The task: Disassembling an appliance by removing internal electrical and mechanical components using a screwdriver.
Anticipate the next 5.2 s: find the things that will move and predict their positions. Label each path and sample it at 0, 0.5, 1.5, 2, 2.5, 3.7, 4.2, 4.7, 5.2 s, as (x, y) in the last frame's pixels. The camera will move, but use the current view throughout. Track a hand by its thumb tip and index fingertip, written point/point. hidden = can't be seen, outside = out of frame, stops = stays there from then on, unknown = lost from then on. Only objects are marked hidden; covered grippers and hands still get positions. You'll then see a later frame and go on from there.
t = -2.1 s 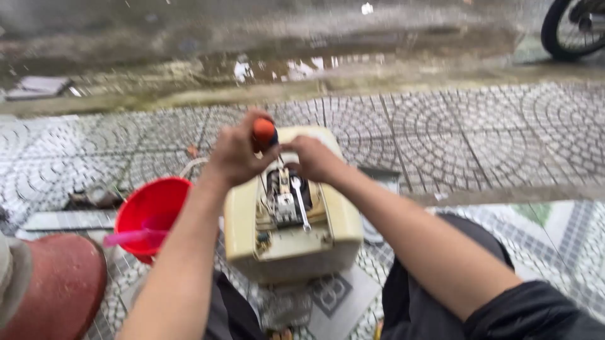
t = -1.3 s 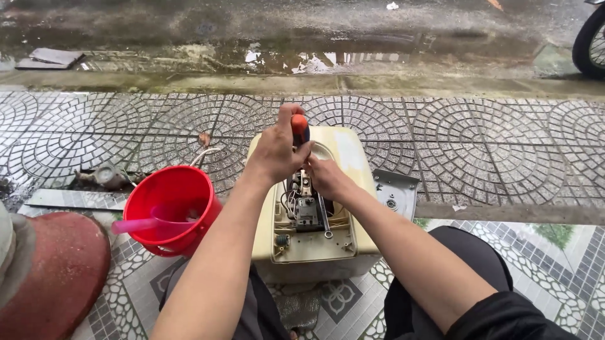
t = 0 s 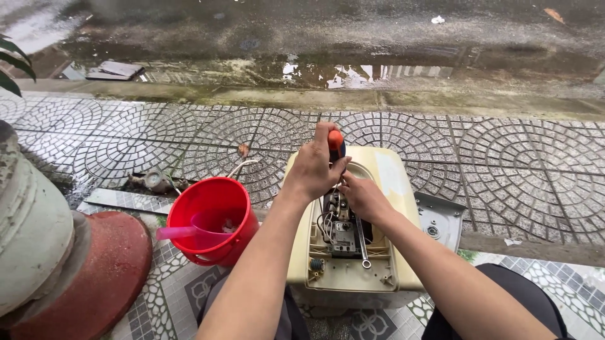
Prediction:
orange and blue screwdriver: (337, 149) (338, 151) (349, 150) (346, 149) (345, 152) (344, 152) (346, 149) (352, 152) (353, 150)
left hand: (349, 161)/(340, 136) (347, 163)/(340, 139) (356, 161)/(356, 129) (354, 160)/(350, 131) (353, 164)/(351, 137) (355, 163)/(353, 137) (353, 164)/(354, 131) (359, 167)/(364, 137) (359, 166)/(361, 136)
right hand: (341, 190)/(337, 177) (344, 192)/(341, 184) (346, 199)/(342, 186) (503, 198)/(536, 115) (579, 306)/(594, 209) (344, 189)/(343, 185) (348, 193)/(343, 184) (342, 193)/(339, 185) (341, 194)/(337, 185)

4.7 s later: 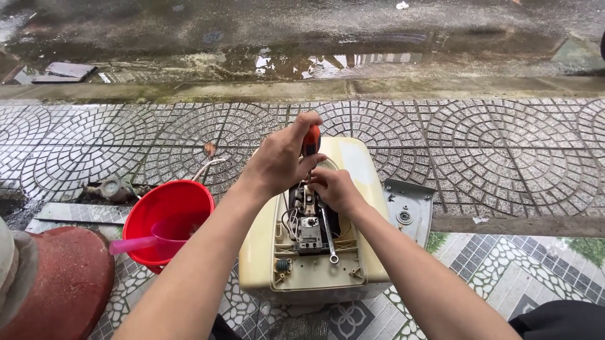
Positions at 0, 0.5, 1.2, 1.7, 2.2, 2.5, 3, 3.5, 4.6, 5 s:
orange and blue screwdriver: (311, 144) (312, 141) (310, 141) (318, 140) (315, 138) (318, 140) (314, 139) (306, 137) (323, 127) (320, 131)
left hand: (320, 159)/(321, 126) (320, 158)/(319, 125) (313, 156)/(323, 122) (319, 155)/(329, 125) (322, 151)/(316, 128) (321, 152)/(328, 125) (313, 154)/(326, 119) (313, 147)/(307, 120) (314, 149)/(317, 106) (322, 146)/(319, 118)
right hand: (310, 186)/(306, 179) (309, 188)/(304, 178) (311, 182)/(309, 177) (310, 183)/(310, 179) (313, 187)/(316, 184) (312, 189)/(313, 183) (311, 186)/(312, 184) (302, 179)/(303, 151) (319, 157)/(318, 153) (308, 166)/(313, 150)

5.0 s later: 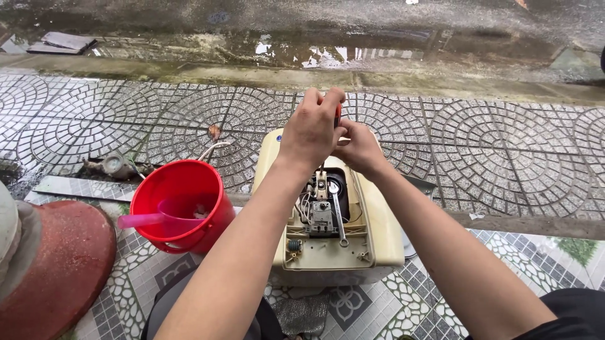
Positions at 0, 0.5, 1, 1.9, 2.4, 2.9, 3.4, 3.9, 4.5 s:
orange and blue screwdriver: (337, 116) (340, 116) (336, 119) (333, 119) (329, 117) (330, 117) (328, 117) stops
left hand: (339, 131)/(339, 102) (343, 126)/(349, 87) (340, 128)/(354, 87) (334, 128)/(347, 83) (340, 126)/(342, 91) (337, 126)/(339, 88) (336, 124)/(340, 86) (323, 123)/(336, 82) (341, 127)/(335, 103)
right hand: (322, 150)/(327, 135) (324, 143)/(324, 138) (320, 144)/(321, 129) (319, 176)/(322, 172) (318, 175)/(326, 171) (319, 177)/(324, 173) (321, 178)/(321, 172) stops

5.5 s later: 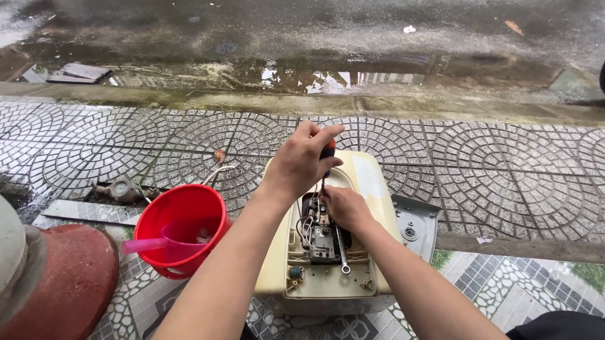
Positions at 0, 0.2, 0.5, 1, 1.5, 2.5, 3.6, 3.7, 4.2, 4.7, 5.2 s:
left hand: (336, 163)/(342, 130) (326, 162)/(336, 119) (330, 162)/(341, 125) (327, 163)/(341, 118) (324, 162)/(340, 117) (330, 159)/(341, 117) (349, 157)/(333, 144) (347, 157)/(340, 140) (342, 161)/(342, 144) (354, 148)/(325, 156) (347, 154)/(337, 152)

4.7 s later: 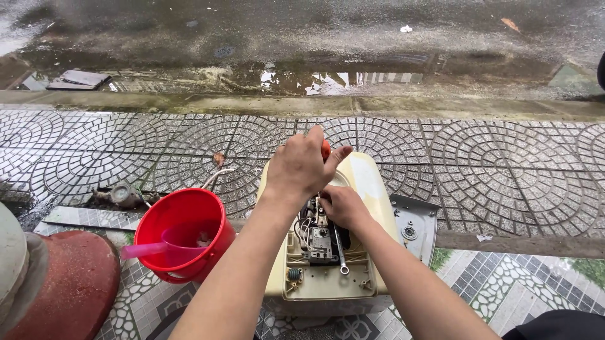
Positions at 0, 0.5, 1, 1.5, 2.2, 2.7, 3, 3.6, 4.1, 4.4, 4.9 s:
orange and blue screwdriver: (325, 153) (324, 157) (323, 146) (294, 154) (284, 151) (287, 159) (294, 163) (298, 173) (291, 172) stops
left hand: (349, 148)/(322, 157) (343, 154)/(333, 152) (319, 131)/(312, 116) (286, 130)/(283, 133) (296, 133)/(286, 119) (301, 157)/(297, 145) (309, 164)/(304, 152) (305, 189)/(308, 158) (300, 189)/(302, 156) stops
right hand: (320, 200)/(323, 199) (324, 196)/(325, 197) (365, 169)/(361, 170) (437, 225)/(424, 231) (335, 192)/(333, 186) (326, 214)/(322, 206) (326, 203)/(323, 198) (315, 215)/(326, 198) (319, 215)/(331, 194) (327, 206)/(326, 200) (327, 204)/(322, 200)

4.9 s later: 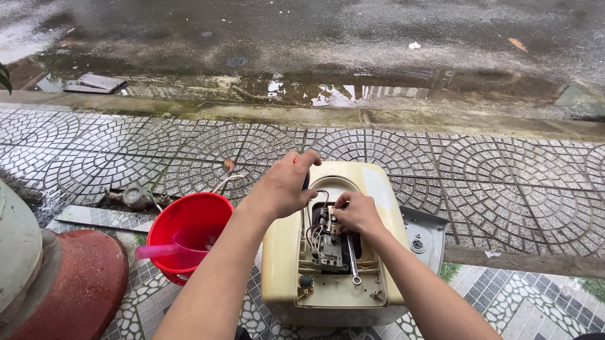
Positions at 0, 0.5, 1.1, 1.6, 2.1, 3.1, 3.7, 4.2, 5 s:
orange and blue screwdriver: (305, 180) (325, 171) (414, 219) (418, 243) (421, 262) hidden hidden hidden hidden
silver combination wrench: (353, 256) (353, 256) (359, 269) (349, 232) (340, 193) hidden hidden hidden hidden
wired thermostat assembly: (331, 246) (343, 227) (343, 227) (343, 227) (343, 227) (334, 243) (329, 247) stops
left hand: (313, 195)/(315, 165) (328, 173)/(320, 164) (352, 270)/(356, 264) (364, 260)/(369, 264) (334, 197)/(338, 194) (342, 206)/(341, 199) (338, 205)/(347, 200) (333, 203)/(335, 195) (324, 201)/(334, 200)
right hand: (338, 213)/(333, 210) (336, 206)/(337, 200) (410, 213)/(410, 212) (418, 265)/(410, 257) (414, 276)/(409, 267) (331, 229)/(331, 210) (335, 224)/(339, 216) (332, 221)/(336, 218) (332, 223)/(333, 213)

